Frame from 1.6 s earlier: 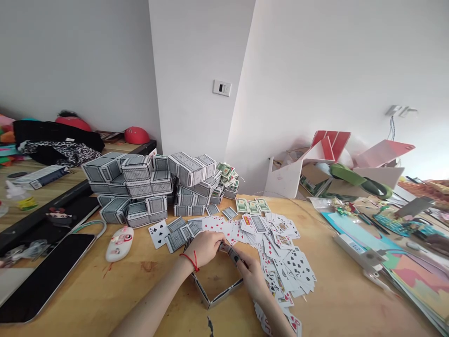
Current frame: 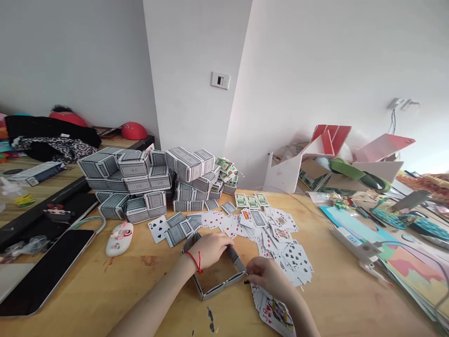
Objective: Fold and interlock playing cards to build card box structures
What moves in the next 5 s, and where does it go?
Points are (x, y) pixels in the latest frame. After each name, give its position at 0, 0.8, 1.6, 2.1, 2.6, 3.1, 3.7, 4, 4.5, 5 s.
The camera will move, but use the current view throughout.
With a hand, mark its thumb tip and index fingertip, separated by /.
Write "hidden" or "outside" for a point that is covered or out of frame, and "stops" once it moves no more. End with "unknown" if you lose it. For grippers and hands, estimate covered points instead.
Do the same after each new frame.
heart-shaped chain of folded cards: (214, 268) (211, 268) (212, 274) (210, 264) (218, 260) (218, 265) (217, 267) (216, 267) (215, 270) (216, 261)
left hand: (225, 246)/(236, 248) (210, 225)/(217, 223) (201, 258)/(209, 239) (223, 294)/(222, 302) (229, 294)/(229, 287) (207, 249)/(218, 235) (206, 234)/(213, 234) (202, 236)/(213, 233) (199, 237)/(202, 251) (195, 232)/(201, 246)
right hand: (248, 278)/(246, 273) (243, 266)/(240, 256) (244, 243)/(228, 234) (242, 245)/(221, 241) (241, 241)/(227, 236) (248, 246)/(239, 235) (244, 244)/(233, 235) (243, 245)/(235, 241) (243, 243)/(234, 260) (241, 232)/(231, 250)

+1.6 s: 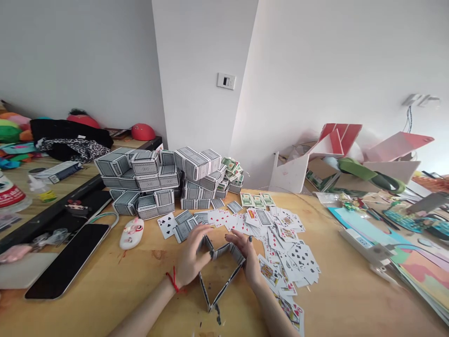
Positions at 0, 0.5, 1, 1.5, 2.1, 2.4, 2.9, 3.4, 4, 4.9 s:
heart-shaped chain of folded cards: (218, 270) (217, 260) (224, 256) (224, 261) (224, 263) (223, 263) (222, 266) (223, 258) stops
left hand: (208, 254)/(215, 236) (229, 289)/(228, 296) (235, 289)/(235, 283) (213, 245)/(224, 232) (212, 232)/(219, 232) (209, 233)/(219, 230) (206, 233)/(208, 247) (202, 229)/(207, 243) (202, 235)/(210, 231) (191, 227)/(184, 213)
right hand: (249, 240)/(233, 232) (248, 242)/(227, 238) (247, 239)/(232, 234) (253, 244)/(245, 233) (250, 242)/(239, 233) (248, 242)/(241, 239) (248, 241)/(240, 257) (247, 231)/(236, 247) (253, 234)/(238, 227) (248, 230)/(245, 227)

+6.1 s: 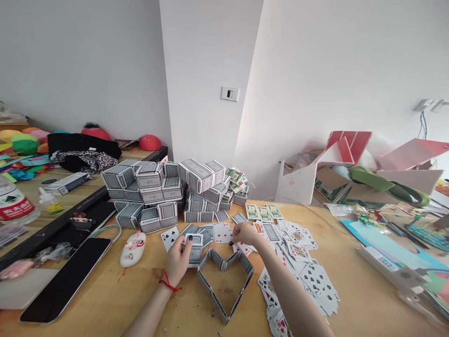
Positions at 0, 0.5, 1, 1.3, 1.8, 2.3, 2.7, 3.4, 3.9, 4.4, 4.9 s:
folded blue-backed card piece: (194, 245) (196, 238) (213, 217) (206, 219) (206, 217) (209, 218) (214, 219) (222, 222) (222, 218) (227, 212) (227, 212)
red diamonds playing card: (237, 233) (235, 215) (241, 219) (246, 219) (232, 225) (230, 231) (224, 240) (226, 243) (229, 233) (230, 223) (230, 225)
left hand: (191, 241)/(185, 251) (193, 234)/(192, 237) (207, 210)/(210, 207) (201, 208)/(202, 213) (207, 211)/(208, 212) (208, 212)/(209, 214) (213, 216)/(212, 219) (221, 221)/(217, 228) (218, 216)/(217, 226) (218, 219)/(215, 216) (219, 219)/(217, 222)
right hand: (234, 245)/(235, 240) (243, 213)/(245, 218) (255, 217)/(252, 222) (263, 215)/(259, 220) (241, 230)/(236, 225) (238, 231)/(231, 232) (235, 243)/(232, 251) (235, 240)/(231, 247) (236, 230)/(245, 244) (242, 226)/(244, 238) (245, 227)/(245, 239)

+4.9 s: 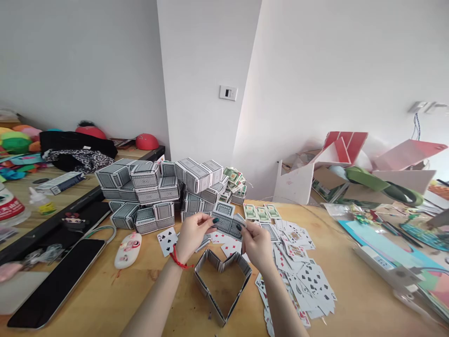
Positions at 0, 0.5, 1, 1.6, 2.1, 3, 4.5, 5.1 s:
folded blue-backed card piece: (224, 213) (227, 213) (222, 218) (218, 215) (207, 209) (184, 211) (208, 210) (213, 229)
red diamonds playing card: (227, 226) (228, 227) (225, 234) (222, 228) (212, 221) (189, 220) (212, 222) hidden
left hand: (216, 219)/(214, 222) (219, 220)/(216, 226) (222, 219)/(220, 226) (216, 219)/(213, 226) (206, 212)/(203, 222) (185, 215)/(178, 223) (205, 217)/(202, 221) (206, 226)/(207, 225)
right hand: (243, 227)/(243, 239) (240, 227)/(242, 241) (230, 232)/(237, 243) (230, 228)/(229, 221) (231, 228)/(231, 217) (204, 238)/(203, 232) (219, 225)/(222, 228) (220, 224)/(223, 214)

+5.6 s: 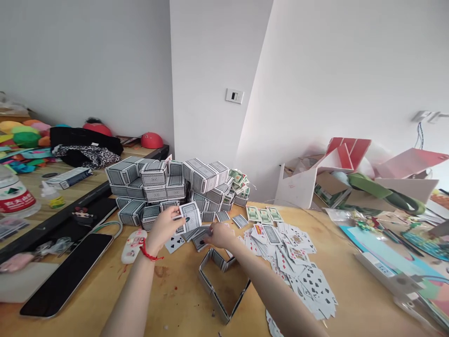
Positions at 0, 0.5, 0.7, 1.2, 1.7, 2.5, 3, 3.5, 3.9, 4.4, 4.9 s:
folded blue-backed card piece: (190, 217) (191, 217) (196, 218) (202, 216) (212, 222) stops
blue-backed diamonds playing card: hidden hidden (226, 230) (234, 222) (231, 232) (236, 232) (236, 233) (237, 234) (236, 233) (234, 236) (230, 238)
left hand: (188, 218)/(188, 212) (192, 218)/(192, 216) (194, 220)/(192, 220) (201, 217)/(197, 216) (210, 221)/(210, 214) (211, 222)/(212, 214) (211, 222)/(212, 214) (209, 221)/(212, 213) (209, 222)/(212, 213) (213, 221)/(214, 212) (216, 217)/(211, 207)
right hand: (207, 243)/(209, 233) (219, 241)/(221, 236) (231, 243)/(231, 227) (234, 219)/(235, 223) (233, 233)/(234, 232) (243, 223)/(240, 220) (245, 222)/(242, 220) (247, 224)/(242, 219) (245, 225)/(241, 220) (241, 227)/(236, 223) (236, 228)/(230, 226)

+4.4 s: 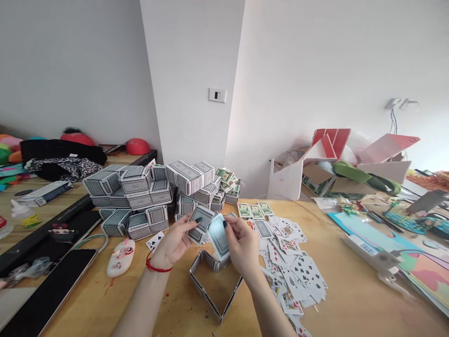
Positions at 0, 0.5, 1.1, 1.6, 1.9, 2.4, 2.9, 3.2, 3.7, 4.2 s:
folded blue-backed card piece: (201, 222) (197, 221) (202, 224) (199, 223) (201, 224) (190, 222) (171, 220) (172, 221) (186, 222) (189, 221)
blue-backed diamonds playing card: (220, 236) (216, 238) (217, 237) (214, 228) (214, 228) (203, 223) (184, 218) (185, 218) (198, 218) (201, 217)
small folded blue-backed card: hidden hidden hidden hidden hidden hidden (204, 233) (211, 221) (227, 222) (229, 222)
left hand: (200, 223)/(200, 214) (201, 218)/(196, 209) (208, 222)/(205, 214) (200, 216)/(198, 216) (203, 218)/(201, 219) (190, 214)/(190, 213) (175, 216)/(171, 208) (175, 213)/(174, 209) (188, 213)/(189, 210) (191, 215)/(189, 208)
right hand: (226, 226)/(222, 222) (222, 228)/(216, 226) (222, 227)/(223, 220) (218, 233)/(221, 242) (218, 234)/(220, 242) (219, 226)/(217, 237) (201, 241)/(200, 230) (209, 229)/(207, 227) (223, 231)/(227, 214) (226, 234)/(229, 214)

